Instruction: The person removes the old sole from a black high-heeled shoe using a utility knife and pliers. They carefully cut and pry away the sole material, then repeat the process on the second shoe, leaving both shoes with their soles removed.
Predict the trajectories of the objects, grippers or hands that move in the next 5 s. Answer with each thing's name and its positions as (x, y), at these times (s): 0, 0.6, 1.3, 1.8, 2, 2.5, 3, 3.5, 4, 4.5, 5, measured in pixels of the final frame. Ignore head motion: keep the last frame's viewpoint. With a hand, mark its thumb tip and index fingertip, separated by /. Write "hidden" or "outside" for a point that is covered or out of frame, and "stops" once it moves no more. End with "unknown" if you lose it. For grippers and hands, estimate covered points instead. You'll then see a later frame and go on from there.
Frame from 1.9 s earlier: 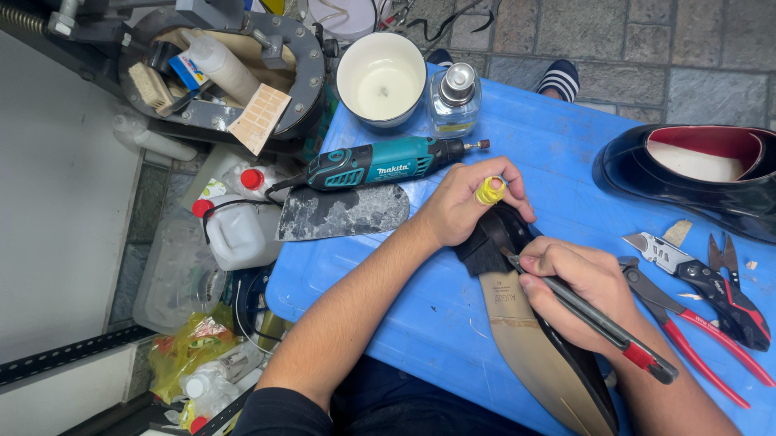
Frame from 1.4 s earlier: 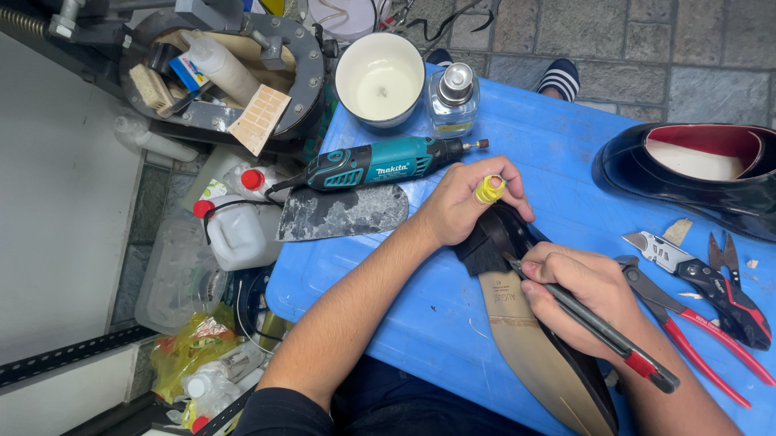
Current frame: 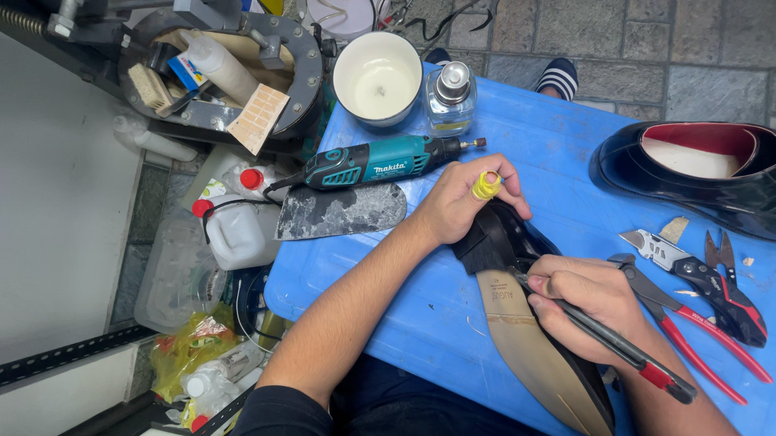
slim grey and red utility knife: (601, 334) (593, 284) (580, 292) (577, 303) (582, 307) (589, 323) (593, 330) (593, 277) (602, 284) (587, 293) (581, 304)
left hand: (498, 176)/(512, 191) (495, 174)/(521, 195) (500, 173)/(513, 189) (506, 173)/(513, 191) (507, 172)/(512, 191) (506, 171)/(511, 191) (503, 172)/(511, 190) (500, 168)/(511, 186) (500, 174)/(515, 188) (513, 171)/(513, 192) (517, 172)/(513, 192)
right hand: (536, 298)/(551, 302) (532, 253)/(531, 246) (524, 259)/(532, 250) (522, 270)/(544, 272) (527, 273)/(547, 275) (532, 287)/(548, 289) (539, 293)/(551, 293) (536, 250)/(529, 238) (534, 250)/(527, 239) (526, 253)/(528, 244) (526, 268)/(537, 262)

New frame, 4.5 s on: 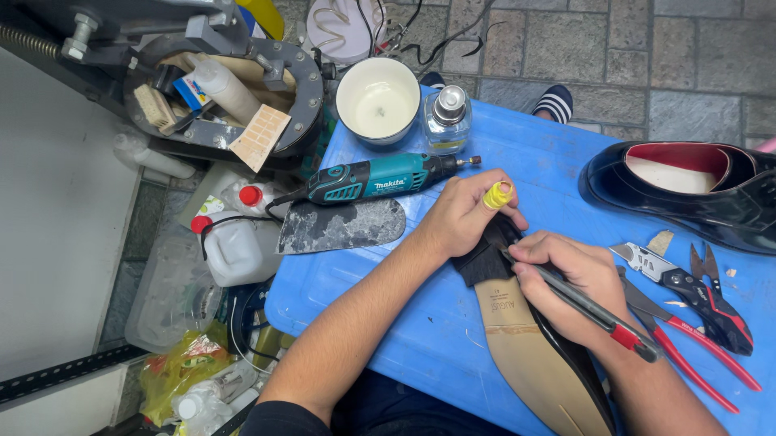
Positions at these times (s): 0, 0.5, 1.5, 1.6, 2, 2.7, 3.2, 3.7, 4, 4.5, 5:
black patent shoe with tan sole: (535, 332) (533, 330) (531, 333) (532, 333) (532, 331) (493, 301) (466, 271) (498, 188) (497, 186) stops
slim grey and red utility knife: (578, 302) (578, 312) (591, 345) (591, 345) (630, 353) (548, 244) (514, 238) stops
red-handled end-cutting pliers: (671, 332) (671, 332) (671, 332) (671, 332) (671, 332) (671, 332) (671, 332) (638, 335) (552, 315) (521, 308) (526, 298)
left hand: (508, 188)/(507, 208) (511, 189)/(508, 208) (508, 187)/(506, 210) (508, 187)/(506, 210) (503, 190)/(505, 206) (415, 310)/(423, 251) (379, 252)/(380, 261) (432, 194)/(423, 207) (435, 194)/(424, 208) (439, 196)/(426, 208) (444, 202)/(430, 209)
right hand: (521, 267)/(523, 257) (521, 281)/(531, 275) (533, 305)/(547, 308) (533, 306)/(545, 309) (563, 314)/(569, 314) (544, 230)/(534, 207) (650, 342)/(686, 319) (640, 353)/(660, 332) (553, 329)/(555, 313) (525, 318)/(533, 309) (537, 320)/(526, 277)

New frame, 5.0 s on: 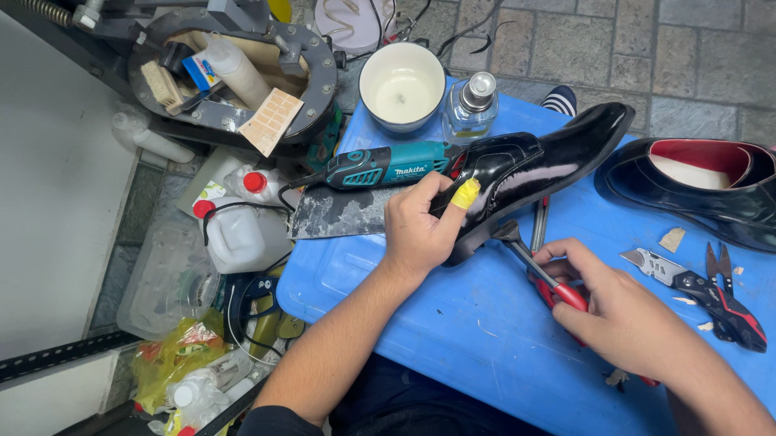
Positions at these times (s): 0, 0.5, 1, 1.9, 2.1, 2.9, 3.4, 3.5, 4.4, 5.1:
black patent shoe with tan sole: (530, 171) (539, 172) (539, 171) (540, 177) (541, 176) (542, 175) (543, 171) (546, 172) (545, 181) (541, 178)
red-handled end-cutting pliers: (558, 288) (557, 286) (545, 280) (570, 281) (572, 280) (557, 274) (548, 273) (549, 273) (566, 283) (540, 270)
left hand: (472, 189)/(454, 197) (486, 201)/(462, 200) (484, 198)/(463, 198) (487, 204)/(469, 202) (488, 204)/(470, 202) (488, 202)/(473, 196) (491, 202)/(479, 177) (487, 200)/(472, 187) (485, 203)/(467, 205) (500, 220)/(467, 215)
right hand: (557, 313)/(546, 270) (554, 315)/(525, 233) (543, 309)/(514, 232) (565, 301)/(533, 227) (569, 304)/(536, 232) (560, 301)/(520, 225) (551, 300)/(523, 226) (551, 299)/(522, 226) (563, 311)/(536, 242) (549, 309)/(518, 234)

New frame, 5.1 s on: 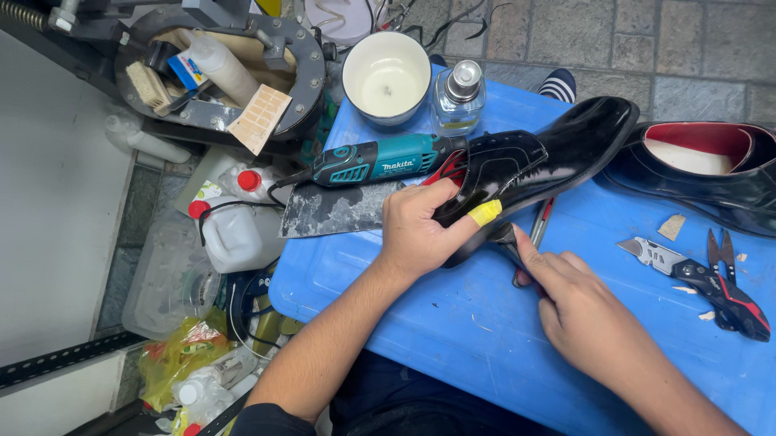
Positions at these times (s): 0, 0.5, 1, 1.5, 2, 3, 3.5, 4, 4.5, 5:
black patent shoe with tan sole: (533, 167) (531, 167) (537, 168) (534, 169) (528, 174) (531, 160) (529, 144) (530, 162) (535, 175) (553, 165)
red-handled end-cutting pliers: (529, 264) (522, 260) (527, 261) (521, 262) (518, 255) (518, 247) (528, 247) (557, 240) (586, 264) (586, 264)
left hand: (493, 212)/(459, 208) (480, 207)/(462, 201) (492, 221)/(464, 209) (487, 214)/(465, 204) (472, 202)/(453, 208) (444, 182)/(467, 182) (460, 192)/(456, 196) (463, 189)/(458, 201) (465, 192)/(462, 207) (483, 213)/(466, 214)
right hand: (546, 301)/(512, 225) (543, 295)/(516, 226) (550, 304)/(515, 224) (542, 295)/(512, 224) (537, 288)/(513, 226) (537, 274)/(526, 224) (551, 286)/(516, 214) (555, 260)/(550, 213) (486, 252)/(511, 241) (559, 290)/(589, 252)

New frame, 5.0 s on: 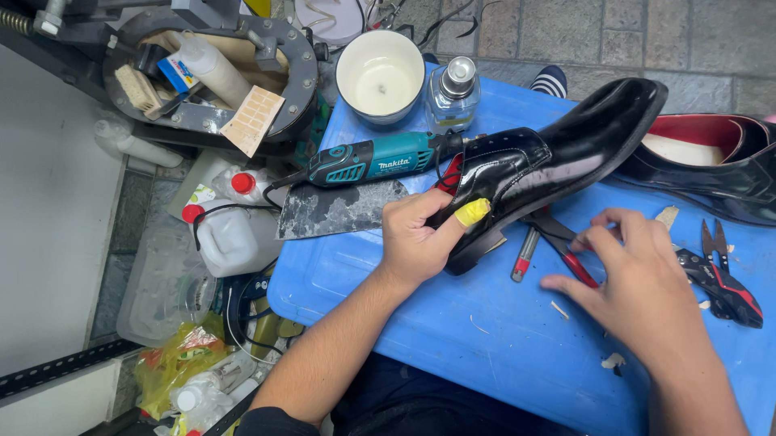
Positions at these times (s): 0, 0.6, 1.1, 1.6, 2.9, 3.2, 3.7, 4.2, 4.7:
black patent shoe with tan sole: (546, 161) (566, 144) (570, 149) (564, 130) (577, 143) (595, 160) (568, 141) (551, 127) (546, 134)
red-handled end-cutting pliers: (576, 257) (572, 271) (577, 266) (569, 273) (550, 272) (572, 279) (588, 271) (620, 260) (660, 269)
thin grey-beige heel sole piece: hidden hidden hidden hidden (486, 235) (500, 255) (505, 236) (507, 223) (512, 227)
left hand: (478, 210)/(462, 212) (484, 175)/(471, 175) (496, 176)/(473, 172) (490, 168)/(471, 173) (459, 162)/(480, 167) (473, 171)/(491, 176) (472, 168)/(455, 194) stops
right hand: (554, 285)/(583, 246) (584, 288)/(572, 283) (589, 282)/(568, 274) (567, 286)/(558, 293) (545, 277)/(545, 248) (561, 276)/(557, 244) (584, 294)/(552, 234) (631, 297)/(591, 224) (584, 276)/(619, 237)

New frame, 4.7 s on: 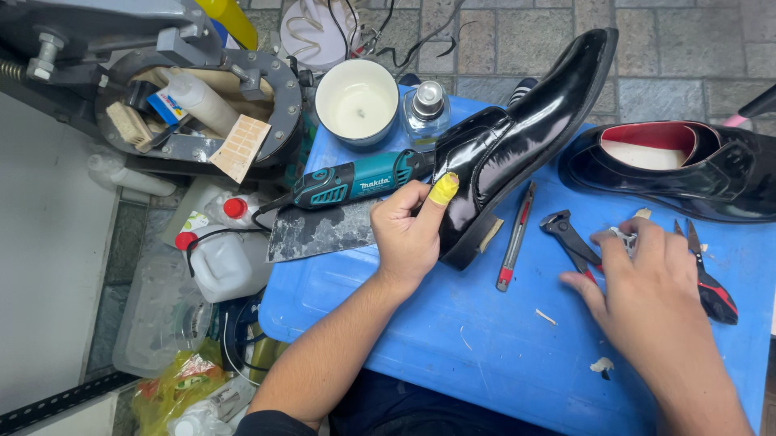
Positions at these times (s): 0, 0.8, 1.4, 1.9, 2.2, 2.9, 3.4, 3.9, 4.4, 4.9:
black patent shoe with tan sole: (515, 145) (524, 155) (504, 137) (491, 174) (491, 177) (499, 189) (499, 189) (499, 189) (547, 190) (630, 177)
thin grey-beige heel sole piece: (490, 235) (510, 244) (527, 244) (521, 248) (523, 238) (578, 255) (375, 289) (344, 267) stops
left hand: (447, 183)/(442, 206) (437, 179)/(445, 198) (407, 163)/(428, 159) (414, 165)/(426, 183) (433, 176)/(435, 199) (554, 288)/(551, 248) (364, 285)/(368, 268) (454, 286)/(423, 206) (449, 292)/(420, 211) (525, 289)/(516, 221)
right hand: (565, 279)/(596, 239) (507, 250)/(502, 273) (551, 256)/(529, 266) (515, 257)/(526, 259) (521, 249)/(535, 215) (585, 263)/(603, 246) (574, 254)/(580, 245) (570, 258)/(574, 247) (558, 268)/(565, 255) (583, 286)/(600, 222)

